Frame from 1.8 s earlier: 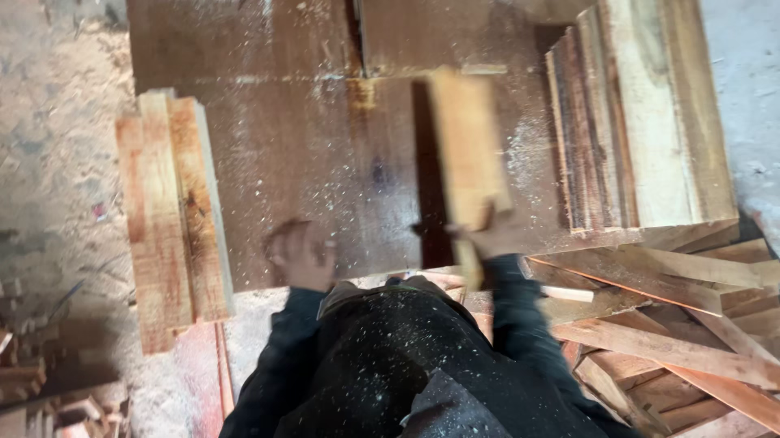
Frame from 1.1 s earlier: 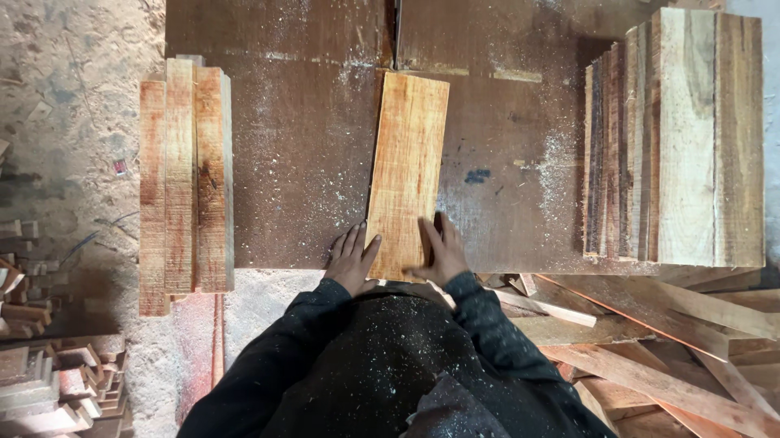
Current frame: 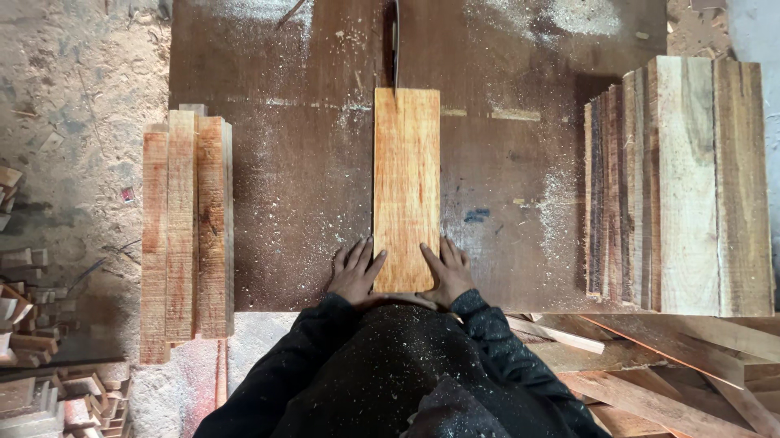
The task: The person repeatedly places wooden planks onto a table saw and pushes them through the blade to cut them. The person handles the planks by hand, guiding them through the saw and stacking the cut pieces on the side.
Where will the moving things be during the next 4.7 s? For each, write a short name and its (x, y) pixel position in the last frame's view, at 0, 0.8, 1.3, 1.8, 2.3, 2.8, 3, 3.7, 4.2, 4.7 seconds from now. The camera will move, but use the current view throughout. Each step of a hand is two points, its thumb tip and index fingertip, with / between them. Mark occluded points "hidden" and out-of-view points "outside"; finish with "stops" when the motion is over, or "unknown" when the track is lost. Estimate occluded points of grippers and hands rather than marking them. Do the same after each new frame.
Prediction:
wide orange wooden plank: (406, 190) (408, 112) (407, 88) (398, 78) (396, 72) (397, 77) (394, 75) outside (467, 159) (455, 203)
narrow orange wooden strip: hidden hidden hidden hidden hidden hidden hidden (334, 21) (304, 187) (218, 194)
left hand: (386, 296)/(381, 248) (369, 213)/(376, 182) (362, 182)/(371, 156) (364, 151)/(369, 124) (366, 145)/(366, 112) (358, 135)/(365, 109) (358, 131)/(366, 103) (336, 95)/(316, 69) (308, 265)/(275, 240) (220, 262)/(208, 241)
right hand: (419, 297)/(423, 241) (420, 218)/(420, 180) (419, 185)/(418, 149) (413, 155)/(410, 119) (410, 143)/(408, 107) (408, 137)/(407, 101) (406, 132)/(406, 97) (418, 81)/(443, 47) (455, 257)/(492, 222) (442, 275)/(473, 238)

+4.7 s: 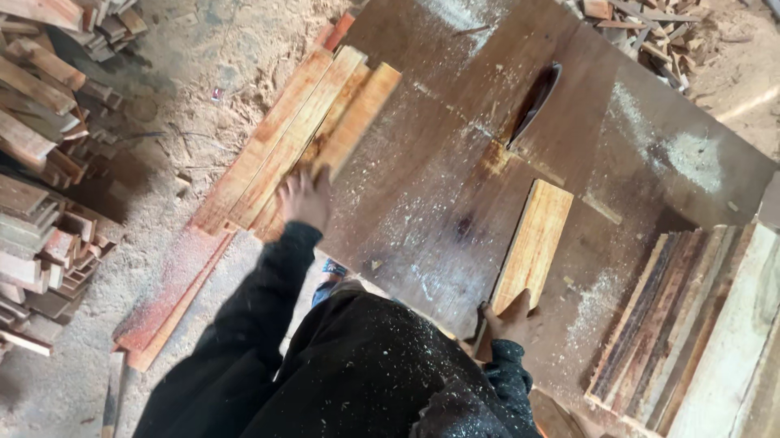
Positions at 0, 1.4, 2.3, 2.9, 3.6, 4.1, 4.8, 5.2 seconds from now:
wide orange wooden plank: (531, 253) (488, 239) (519, 175) (534, 149) (549, 117) (549, 107) (586, 84) (585, 154)
narrow orange wooden strip: hidden hidden hidden hidden hidden hidden (517, 53) (487, 101)
left hand: (323, 189)/(325, 167) (418, 321)/(440, 278) (440, 260)/(464, 216) (465, 223)/(482, 191) (473, 178)/(495, 161) (484, 151)/(505, 136) (482, 93)/(479, 72) (431, 178)/(420, 139)
right hand: (485, 308)/(530, 291) (438, 338)/(472, 291) (469, 278)/(501, 229) (491, 239)/(516, 198) (506, 201)/(531, 167) (515, 177)/(536, 144) (560, 132)/(584, 114) (546, 243)/(566, 231)

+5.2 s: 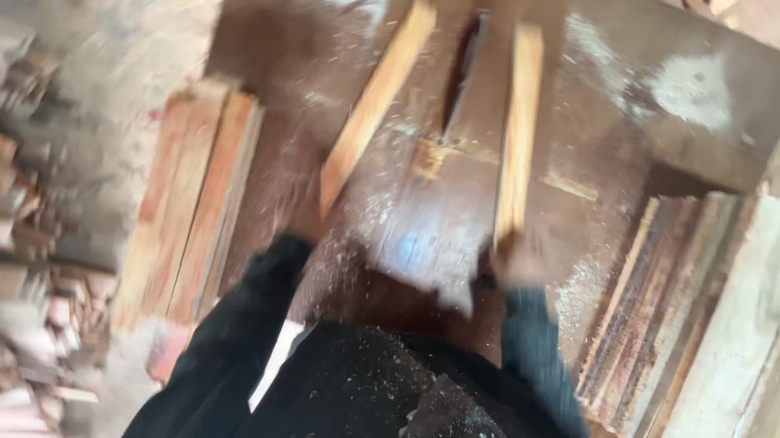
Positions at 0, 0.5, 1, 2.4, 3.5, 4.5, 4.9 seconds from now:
wide orange wooden plank: (519, 140) (491, 295) (352, 262) (191, 168) (178, 188) stops
narrow orange wooden strip: (372, 112) (286, 245) (132, 211) (160, 168) (142, 195) stops
pale plank with dark streaks: (731, 328) (731, 328) hidden outside (447, 224) (426, 202) (430, 181)
left hand: (338, 210)/(313, 168) (291, 276)/(281, 251) (167, 270)/(139, 247) (219, 244)/(167, 207) (350, 367)/(356, 315) (357, 332)/(372, 288) (369, 308)/(385, 263)
right hand: (493, 247)/(515, 230) (469, 330)/(491, 304) (363, 314)/(374, 285) outside (411, 354)/(435, 329) (389, 349)/(415, 295) (403, 326)/(427, 270)

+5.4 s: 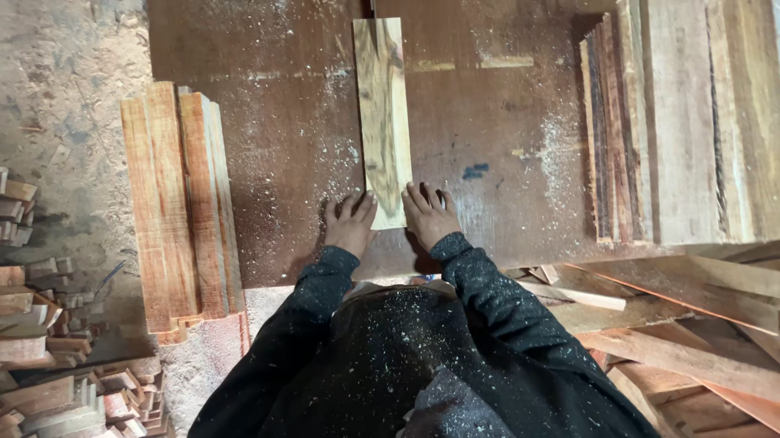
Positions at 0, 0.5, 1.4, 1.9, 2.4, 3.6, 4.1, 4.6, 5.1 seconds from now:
pale plank with dark streaks: (384, 124) (386, 86) (389, 52) (386, 82) (376, 34) (370, 31) (368, 28) (367, 21) outside
left hand: (377, 233)/(374, 198) (375, 198)/(375, 169) (376, 162)/(374, 133) (383, 192)/(372, 157) (362, 141)/(365, 117) (348, 123)/(357, 102) (353, 111)/(354, 89) (348, 100)/(352, 79) (332, 77)/(307, 53)
right hand: (409, 221)/(406, 187) (413, 190)/(407, 156) (411, 157)/(407, 125) (412, 176)/(406, 152) (406, 124)/(398, 103) (397, 106)/(388, 83) (393, 95)/(386, 69) (394, 95)/(385, 59) (442, 62)/(448, 40)

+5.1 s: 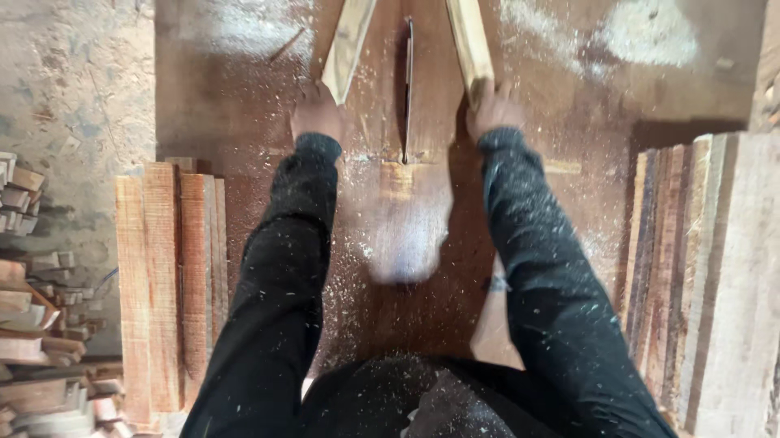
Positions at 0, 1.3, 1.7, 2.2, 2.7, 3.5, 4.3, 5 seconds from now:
pale plank with dark streaks: (469, 43) (322, 316) (128, 345) (127, 278) (158, 265) (115, 320) stops
pale streaked wooden strip: (349, 43) (164, 293) (190, 315) stops
pinkish grey wooden plank: (737, 286) (737, 286) (737, 286) (737, 286) outside (551, 223) (407, 242) (410, 188)
left hand: (343, 113)/(315, 83) (216, 324)/(181, 303) (147, 350)/(144, 314) (193, 306)/(150, 282) (209, 310)/(156, 291) (383, 349)/(369, 309) (384, 363)/(385, 321) (387, 314)/(389, 266)
right hand: (474, 113)/(486, 86) (362, 330)/(367, 297) (187, 345)/(177, 324) (315, 362)/(313, 341) outside (563, 351)/(565, 337) (420, 366)/(425, 320) (427, 316)/(431, 265)

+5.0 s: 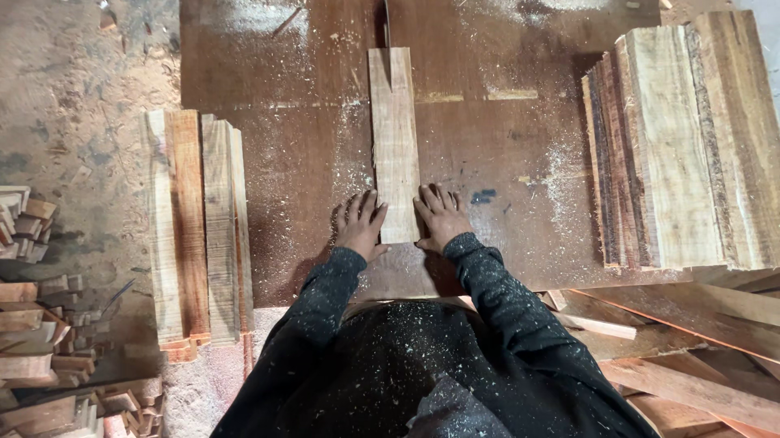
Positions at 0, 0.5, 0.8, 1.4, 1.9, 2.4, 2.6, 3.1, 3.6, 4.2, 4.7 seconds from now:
pinkish grey wooden plank: (394, 146) (391, 105) (391, 90) (385, 62) (381, 31) (409, 1) (435, 71) (450, 198) (265, 197) (193, 208) (207, 201)
pinkish grey wooden strip: hidden hidden hidden hidden hidden (330, 25) (333, 91) (308, 214) (208, 182) (232, 207) (232, 207)
left hand: (385, 251)/(383, 205) (380, 211)/(380, 176) (373, 187)/(380, 154) (369, 149)/(375, 116) (371, 121)/(370, 89) (338, 106)/(318, 78) (335, 182)/(311, 147) (301, 260)/(288, 241) (209, 244)/(167, 230) (218, 279)/(168, 268) (227, 264)/(194, 257)
right hand: (421, 246)/(419, 198) (421, 205)/(412, 165) (419, 186)/(410, 144) (410, 143)/(406, 103) (405, 119)/(401, 76) (425, 76)/(445, 50) (444, 164)/(469, 126) (456, 240)/(459, 209) (267, 239)/(275, 201) (488, 225)/(491, 213) (748, 215)/outside

